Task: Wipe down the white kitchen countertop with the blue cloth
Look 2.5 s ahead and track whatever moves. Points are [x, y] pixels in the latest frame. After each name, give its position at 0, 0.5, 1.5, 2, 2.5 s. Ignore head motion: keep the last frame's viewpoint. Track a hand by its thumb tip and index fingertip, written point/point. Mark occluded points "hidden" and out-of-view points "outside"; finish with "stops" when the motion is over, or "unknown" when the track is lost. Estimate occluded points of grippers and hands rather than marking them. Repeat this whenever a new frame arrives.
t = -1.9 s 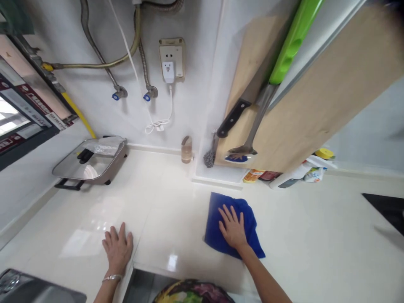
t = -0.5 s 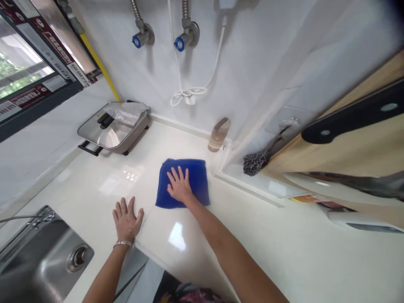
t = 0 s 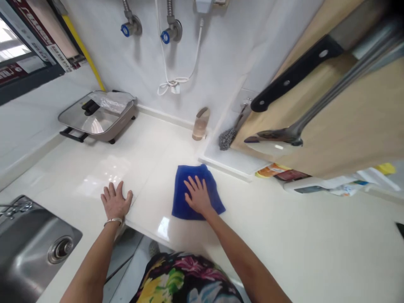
blue cloth: [196, 193] [267, 247] [167, 214] [225, 243] [287, 256]
right hand: [186, 194]/[185, 181] [259, 239]/[262, 224] [152, 215]/[158, 199] [215, 241]/[218, 225] [277, 244]/[286, 234]

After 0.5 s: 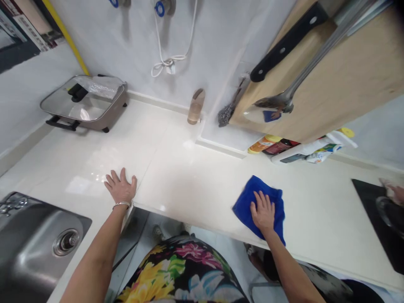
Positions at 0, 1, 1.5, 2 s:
blue cloth: [260, 209] [172, 192] [226, 210] [276, 214]
right hand: [253, 203]/[255, 192] [158, 195]/[162, 180] [218, 210]/[219, 196] [268, 206]/[274, 197]

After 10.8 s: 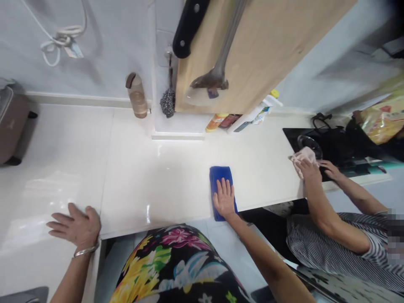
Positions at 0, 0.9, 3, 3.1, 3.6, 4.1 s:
blue cloth: [223, 193] [173, 187] [219, 153] [214, 157] [186, 174] [142, 173]
left hand: [92, 209]/[69, 206] [96, 211]/[88, 200] [48, 257]/[55, 254] [49, 257]/[56, 253] [50, 258]/[61, 250] [52, 259]/[64, 250]
right hand: [216, 194]/[218, 181] [166, 188]/[169, 174] [212, 147]/[217, 138] [208, 151]/[214, 142] [179, 167]/[183, 155] [133, 171]/[131, 157]

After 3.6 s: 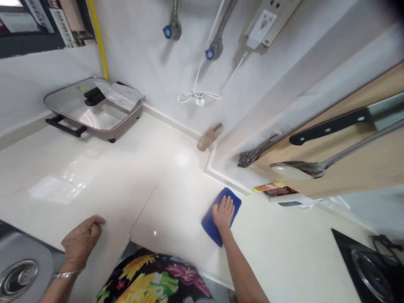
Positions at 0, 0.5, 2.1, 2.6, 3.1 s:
blue cloth: [222, 216] [185, 193] [183, 156] [178, 161] [172, 177]
right hand: [217, 206]/[225, 197] [180, 187]/[183, 174] [179, 149]/[183, 142] [175, 154]/[181, 146] [180, 180]/[184, 170]

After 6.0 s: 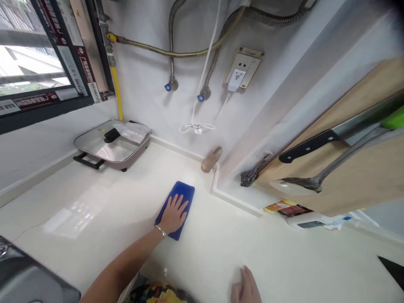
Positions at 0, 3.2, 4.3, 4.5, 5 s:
blue cloth: [175, 210] [143, 172] [161, 186] [178, 210] [230, 250]
left hand: [184, 213]/[188, 201] [151, 172]/[153, 166] [170, 191]/[170, 180] [187, 218]/[191, 203] [235, 268]/[250, 256]

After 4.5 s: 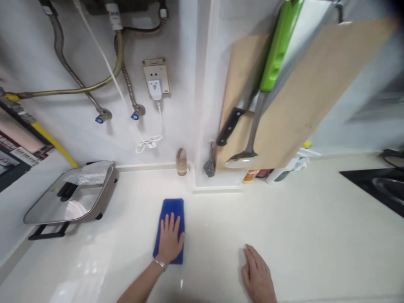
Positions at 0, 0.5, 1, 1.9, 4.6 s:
blue cloth: [170, 231] [230, 242] [230, 242] [278, 244] [281, 234]
left hand: [182, 233]/[179, 217] [241, 257]/[248, 238] [168, 243]/[165, 228] [159, 241]/[150, 229] unknown
right hand: [246, 266]/[244, 249] [261, 269]/[256, 253] [220, 238]/[219, 224] [266, 236]/[268, 219] [271, 219]/[272, 207]

